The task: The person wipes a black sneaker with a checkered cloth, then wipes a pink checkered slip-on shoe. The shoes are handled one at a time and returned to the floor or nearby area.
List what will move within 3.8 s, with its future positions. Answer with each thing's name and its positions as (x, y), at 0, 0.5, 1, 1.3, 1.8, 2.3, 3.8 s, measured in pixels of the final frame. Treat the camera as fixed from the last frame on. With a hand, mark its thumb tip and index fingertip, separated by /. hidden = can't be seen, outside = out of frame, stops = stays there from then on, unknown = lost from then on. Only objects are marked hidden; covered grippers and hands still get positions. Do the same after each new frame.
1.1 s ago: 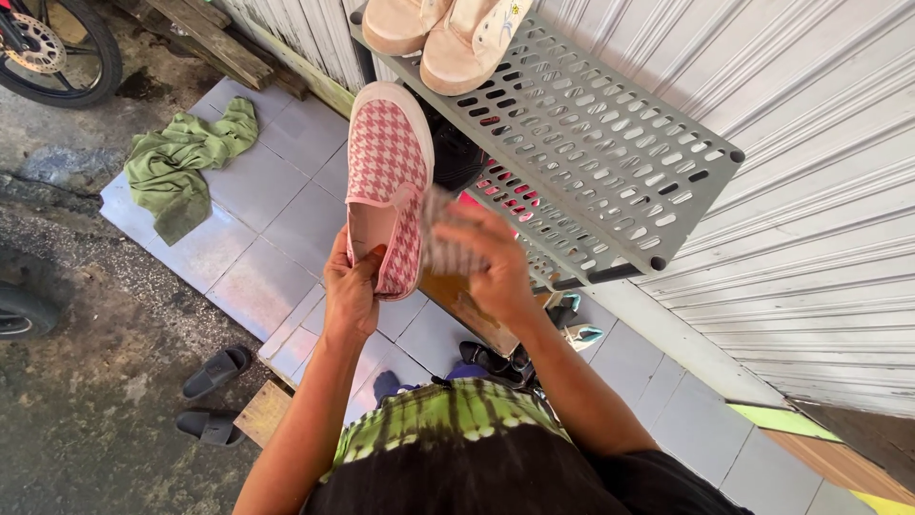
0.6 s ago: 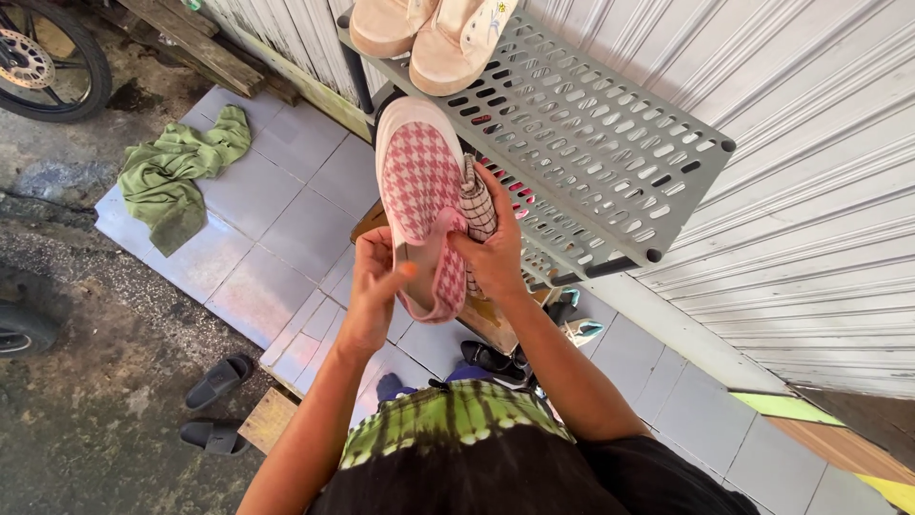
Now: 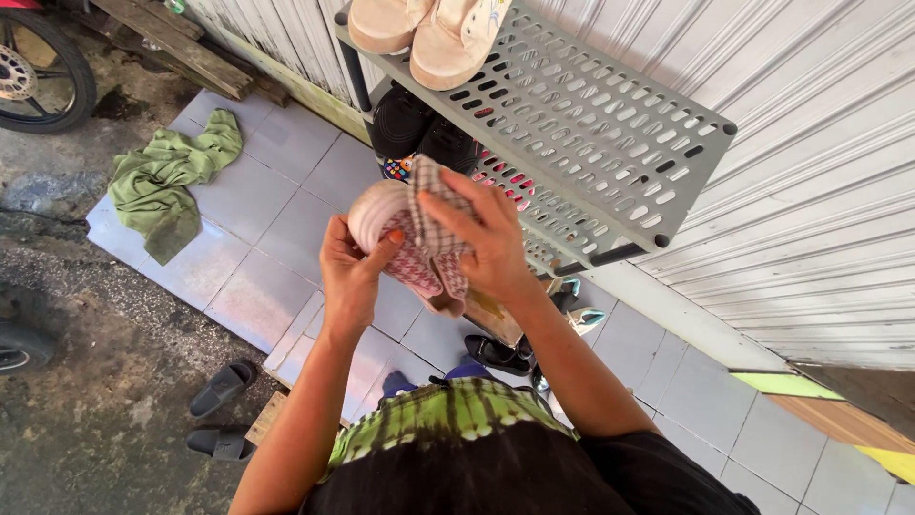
pink checkered slip-on shoe: (405, 246) (395, 234) (390, 239) (390, 246) (401, 245) (409, 253) (384, 246)
checkered cloth: (437, 212) (455, 231) (444, 274) (441, 278) (462, 246) (452, 257) (420, 244)
left hand: (401, 231)/(372, 228) (369, 232)/(333, 228) (360, 241)/(330, 243) (361, 249)/(331, 252) (361, 262)/(311, 245) (391, 272)/(338, 250) (357, 266)/(330, 234)
right hand: (464, 259)/(429, 200) (472, 242)/(444, 212) (427, 271)/(424, 232) (422, 281)/(431, 236) (437, 258)/(450, 212) (437, 260)/(443, 230) (416, 247)/(396, 235)

